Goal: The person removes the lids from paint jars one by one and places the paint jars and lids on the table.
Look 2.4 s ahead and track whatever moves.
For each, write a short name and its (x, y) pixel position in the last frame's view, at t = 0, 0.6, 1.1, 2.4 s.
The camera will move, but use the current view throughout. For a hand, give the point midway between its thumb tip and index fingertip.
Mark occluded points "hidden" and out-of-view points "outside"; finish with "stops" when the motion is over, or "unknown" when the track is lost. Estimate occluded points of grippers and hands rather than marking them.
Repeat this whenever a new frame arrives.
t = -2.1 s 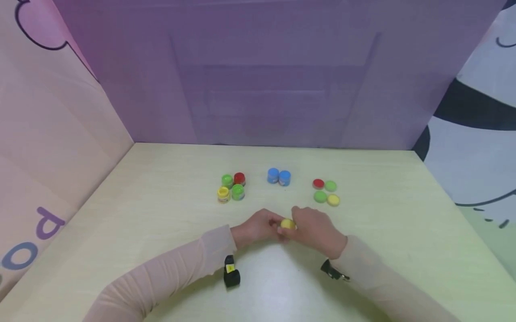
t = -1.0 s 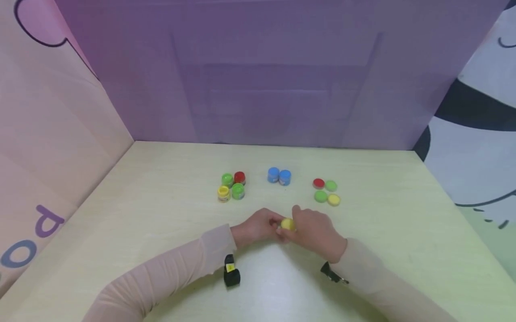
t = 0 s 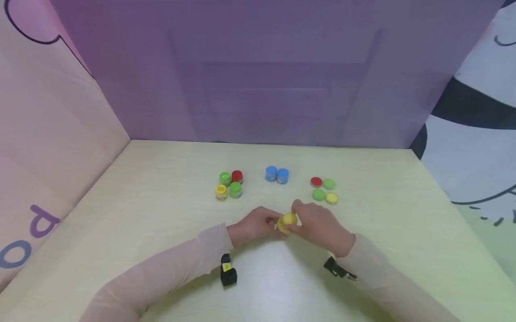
yellow paint jar: (283, 226) (270, 218) (246, 208) (238, 203)
yellow jar lid: (289, 219) (309, 212) (320, 210) hidden
left hand: (289, 229) (274, 222) (251, 211) (242, 205)
right hand: (291, 222) (311, 214) (320, 210) (307, 198)

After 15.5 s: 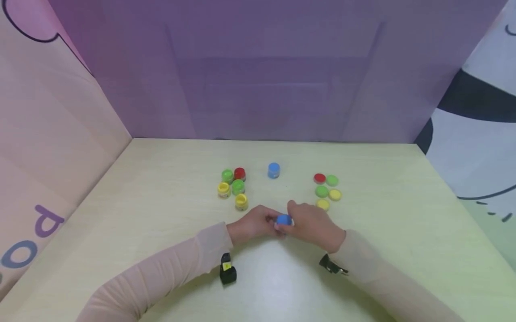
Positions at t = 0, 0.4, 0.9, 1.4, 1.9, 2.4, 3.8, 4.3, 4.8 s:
blue jar lid: (284, 219) (283, 220) (283, 222) (283, 220) (284, 220) (284, 221) (284, 217) (293, 215) (317, 211)
right hand: (285, 224) (285, 225) (283, 223) (285, 225) (285, 225) (284, 222) (288, 220) (296, 217) (319, 215)

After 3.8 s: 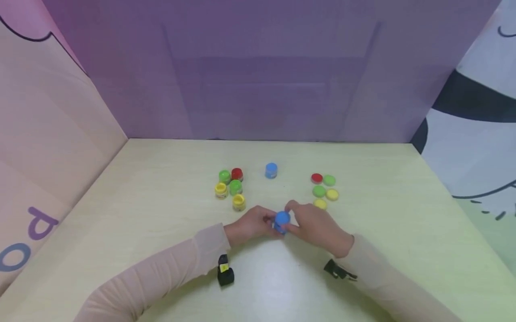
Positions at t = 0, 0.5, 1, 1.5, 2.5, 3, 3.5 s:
blue paint jar: (281, 226) (281, 225) (276, 227) (253, 226) (222, 206) stops
blue jar lid: (282, 217) (291, 215) (315, 211) (330, 209) (334, 208) (333, 208) hidden
left hand: (286, 230) (287, 228) (281, 228) (257, 228) (227, 207) stops
right hand: (286, 220) (294, 217) (317, 214) (332, 210) (336, 208) (335, 207) (315, 196)

